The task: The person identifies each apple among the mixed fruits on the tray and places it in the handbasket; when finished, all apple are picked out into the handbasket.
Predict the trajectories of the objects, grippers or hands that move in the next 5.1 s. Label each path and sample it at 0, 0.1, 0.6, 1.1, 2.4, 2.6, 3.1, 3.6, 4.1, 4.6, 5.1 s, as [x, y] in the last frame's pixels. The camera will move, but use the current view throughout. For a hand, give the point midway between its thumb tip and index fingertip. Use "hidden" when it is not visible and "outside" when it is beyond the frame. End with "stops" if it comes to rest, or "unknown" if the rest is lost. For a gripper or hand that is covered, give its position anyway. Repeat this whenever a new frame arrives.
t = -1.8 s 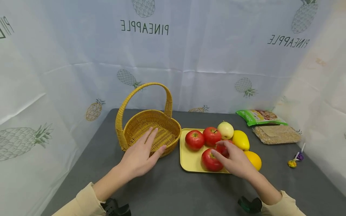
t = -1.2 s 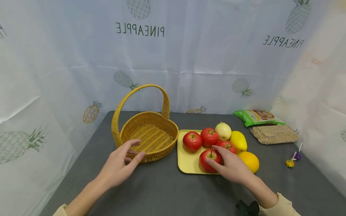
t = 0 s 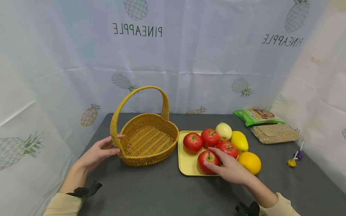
red apple: [208, 162] [208, 162] [202, 161] [198, 162] [185, 154] [182, 147] [172, 137] [169, 131] [163, 126] [159, 126] [157, 123]
left hand: [119, 144] [121, 144] [122, 149] [124, 151] unknown
right hand: [207, 157] [206, 157] [203, 159] [200, 160] [190, 152] [188, 146] [177, 135] [173, 128] [168, 124] [163, 124] [160, 122]

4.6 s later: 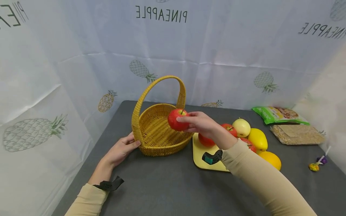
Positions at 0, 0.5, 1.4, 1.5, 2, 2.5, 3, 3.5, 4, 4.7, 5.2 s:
red apple: [178, 119] [176, 116] [168, 115] [168, 115] [167, 113] [166, 116] [165, 117] stops
right hand: [181, 117] [178, 115] [168, 114] [167, 113] [168, 109] [165, 113] [165, 114] [164, 113] [164, 113] [169, 112] [176, 114]

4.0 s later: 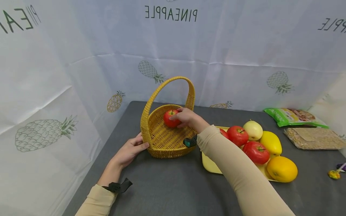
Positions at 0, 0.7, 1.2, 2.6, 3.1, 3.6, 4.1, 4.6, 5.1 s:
right hand: [172, 114] [177, 113] [185, 115] [204, 123] [211, 127] [218, 131] [227, 133] [235, 135] [241, 138]

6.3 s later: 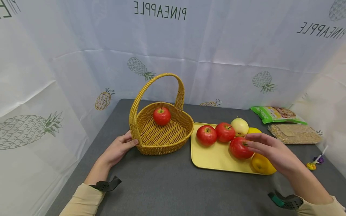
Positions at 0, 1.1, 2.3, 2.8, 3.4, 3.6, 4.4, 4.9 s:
red apple: [241, 148] [241, 148] [234, 149] [230, 149] [223, 151] [223, 151] [219, 153] [214, 152]
right hand: [250, 140] [254, 143] [240, 146] [235, 145] [228, 152] [227, 151] [222, 153] [217, 151]

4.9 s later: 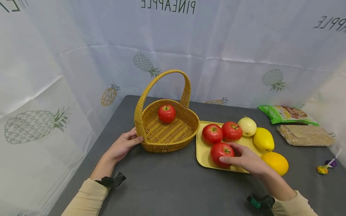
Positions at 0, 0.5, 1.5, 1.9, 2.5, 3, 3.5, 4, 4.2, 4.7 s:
red apple: [222, 155] [218, 150] [212, 137] [209, 135] [206, 132] [202, 133] [195, 132] [187, 129] [184, 128] [179, 128]
right hand: [223, 151] [220, 146] [214, 134] [212, 131] [209, 128] [204, 128] [197, 128] [188, 125] [184, 123] [179, 123]

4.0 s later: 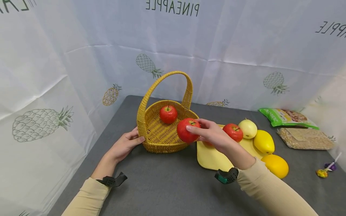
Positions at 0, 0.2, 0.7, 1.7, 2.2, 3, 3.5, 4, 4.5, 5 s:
red apple: [189, 130] [185, 128] [181, 128] [175, 121] [170, 118] [165, 114] [161, 117] [157, 123] stops
right hand: [189, 126] [186, 124] [181, 124] [176, 117] [170, 113] [164, 110] [159, 112] [154, 118] stops

